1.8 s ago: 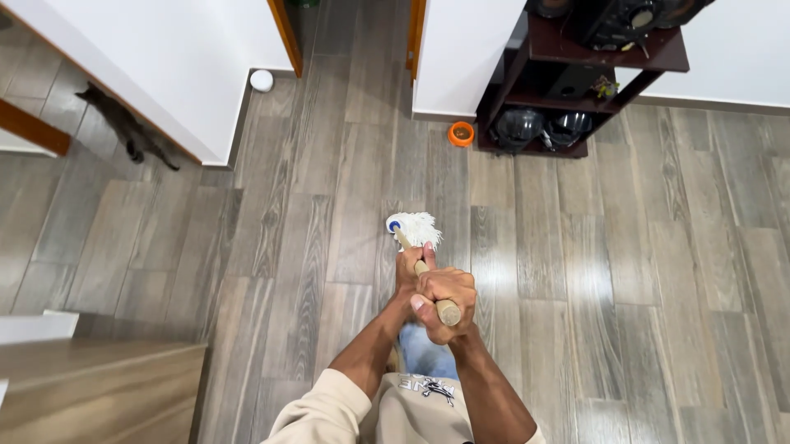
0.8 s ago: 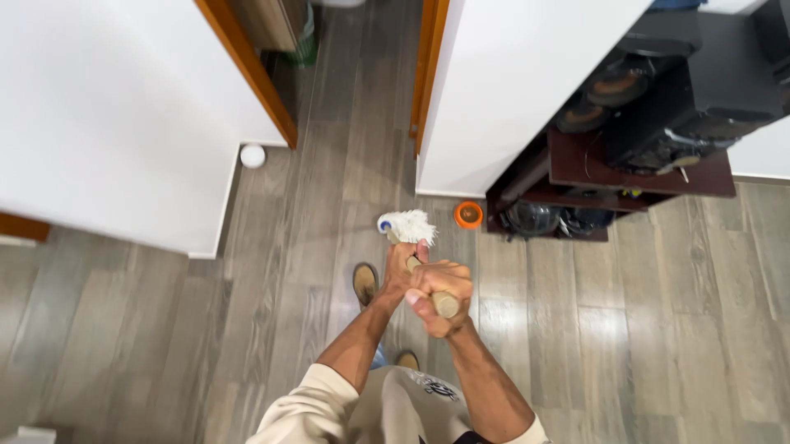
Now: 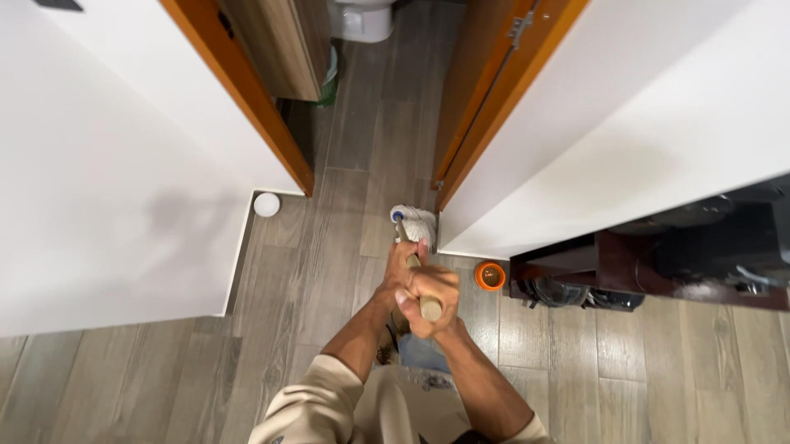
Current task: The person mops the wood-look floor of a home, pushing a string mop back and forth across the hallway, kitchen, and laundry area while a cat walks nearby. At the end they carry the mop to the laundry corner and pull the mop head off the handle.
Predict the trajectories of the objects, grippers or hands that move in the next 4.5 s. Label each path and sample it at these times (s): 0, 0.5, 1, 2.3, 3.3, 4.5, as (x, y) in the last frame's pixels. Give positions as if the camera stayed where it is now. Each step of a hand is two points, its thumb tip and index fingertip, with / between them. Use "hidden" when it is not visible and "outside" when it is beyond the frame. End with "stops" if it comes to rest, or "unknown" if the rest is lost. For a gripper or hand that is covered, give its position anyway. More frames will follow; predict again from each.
white string mop with wooden handle: (402, 233) (366, 196) (284, 206) (375, 287) (134, 384) outside
left hand: (418, 247)/(415, 261) (392, 203)/(390, 228) (323, 213)/(321, 238) (412, 303)/(407, 311) (217, 359)/(214, 374) outside
right hand: (401, 294)/(420, 303) (380, 244)/(398, 249) (296, 254)/(314, 259) (353, 330)/(368, 355) outside outside

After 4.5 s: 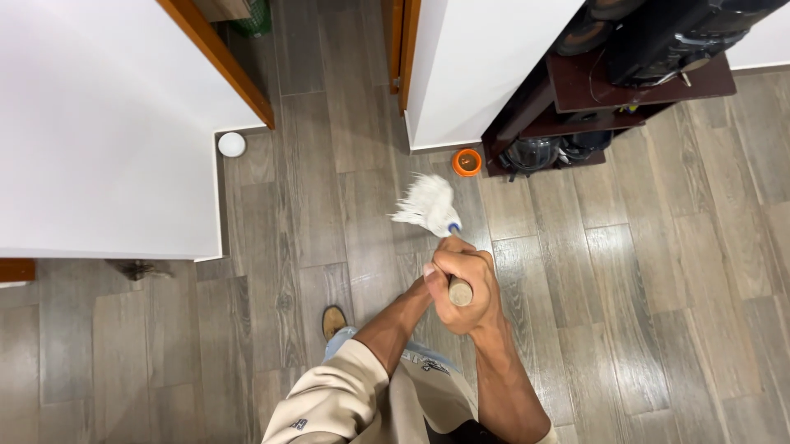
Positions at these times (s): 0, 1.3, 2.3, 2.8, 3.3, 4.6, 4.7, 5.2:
white string mop with wooden handle: (452, 231) (205, 338) (441, 307) (420, 340) (255, 386) (486, 433) (483, 434) outside
left hand: (481, 263)/(465, 267) (287, 308)/(289, 322) (485, 326)/(465, 318) (460, 352)/(438, 346) (341, 365)/(342, 363) (506, 422)/(488, 418) (508, 427)/(490, 422) (410, 433)/(407, 439)
right hand: (432, 269)/(449, 283) (266, 370)/(282, 380) (492, 381)/(491, 406) (432, 410)/(447, 421) outside outside outside outside

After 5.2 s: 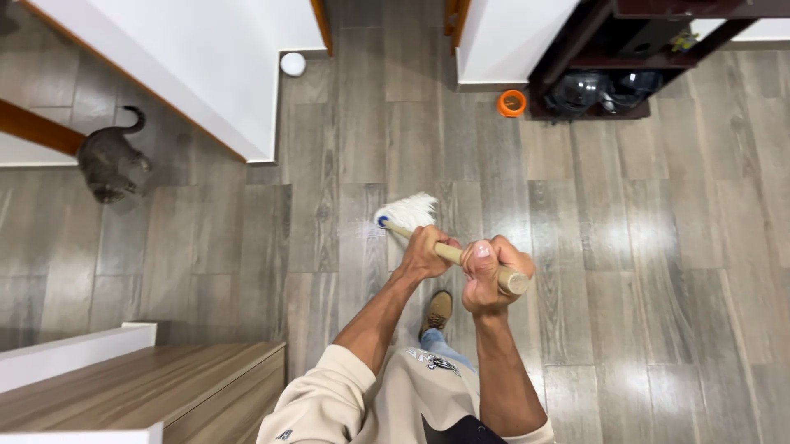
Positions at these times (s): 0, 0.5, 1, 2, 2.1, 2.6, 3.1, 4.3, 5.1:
white string mop with wooden handle: (402, 232) (307, 272) (428, 290) (435, 326) (402, 330) (294, 358) (410, 375) outside outside
left hand: (456, 242)/(452, 249) (370, 266)/(369, 278) (481, 288)/(460, 301) (490, 323)/(481, 327) (464, 320)/(450, 322) (363, 331)/(353, 336) (473, 358)/(456, 370) (443, 430)/(428, 436) outside
right hand: (484, 243)/(481, 270) (389, 264)/(392, 292) (500, 331)/(508, 356) (542, 375)/(534, 395) (507, 372)/(504, 392) (377, 377)/(385, 401) outside outside outside

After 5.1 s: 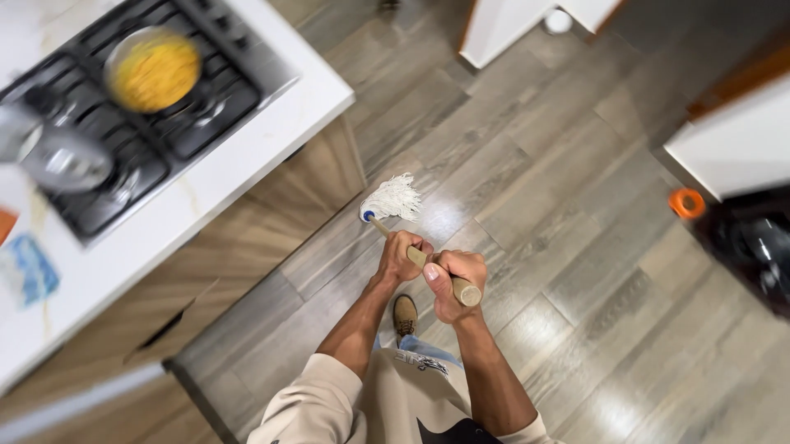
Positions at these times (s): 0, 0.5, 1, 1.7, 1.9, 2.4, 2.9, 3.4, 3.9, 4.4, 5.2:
white string mop with wooden handle: (383, 229) (294, 283) (184, 375) outside outside outside outside outside outside outside outside
left hand: (429, 244)/(415, 256) (354, 270)/(351, 281) (270, 331)/(268, 337) (143, 426)/(160, 441) outside outside outside outside (80, 417)/(93, 428) (149, 396)/(167, 399) outside
right hand: (428, 264)/(446, 283) (330, 310)/(357, 314) (188, 411)/(229, 400) outside outside outside outside outside outside outside outside

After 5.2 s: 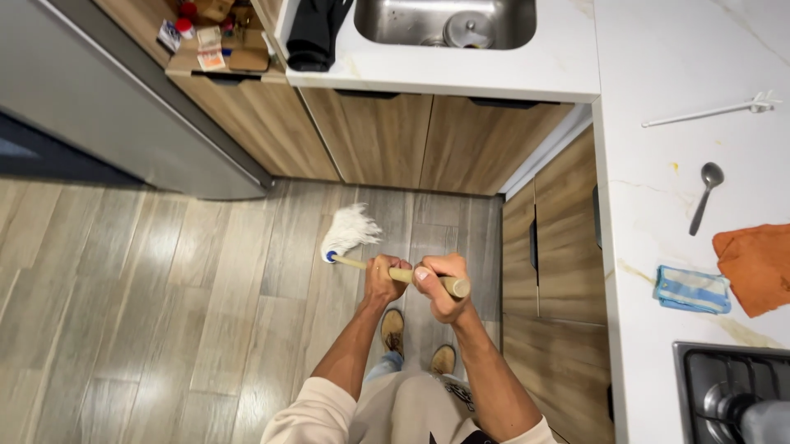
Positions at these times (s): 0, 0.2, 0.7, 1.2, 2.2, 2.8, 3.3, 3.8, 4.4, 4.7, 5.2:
white string mop with wooden handle: (354, 263) (383, 287) (505, 310) (464, 332) (397, 372) (514, 425) outside outside outside outside outside
left hand: (405, 262)/(396, 277) (432, 282)/(421, 299) (523, 332)/(500, 333) (488, 351)/(474, 342) (454, 359)/(435, 376) (539, 441)/(531, 437) (459, 427)/(445, 427) (391, 441)/outside outside outside outside
right hand: (421, 269)/(434, 291) (458, 305)/(473, 323) (512, 364)/(530, 387) (471, 375)/(477, 401) (483, 443)/outside outside outside outside outside outside outside

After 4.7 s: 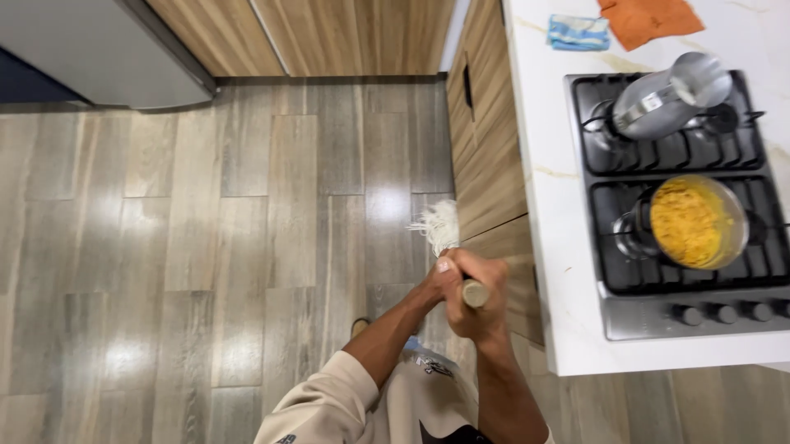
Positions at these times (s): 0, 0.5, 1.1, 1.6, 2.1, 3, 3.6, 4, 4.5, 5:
white string mop with wooden handle: (443, 242) (326, 274) (303, 339) (451, 359) (423, 385) outside outside outside outside outside
left hand: (478, 276)/(463, 273) (392, 280)/(381, 281) (370, 313)/(358, 334) (468, 348)/(462, 362) (468, 363)/(456, 366) (382, 412)/(374, 423) (528, 430)/(510, 433) (523, 442)/(507, 436) (442, 426)/(422, 425) outside
right hand: (444, 263)/(446, 275) (375, 316)/(395, 329) (362, 370)/(380, 382) outside outside outside outside outside outside outside

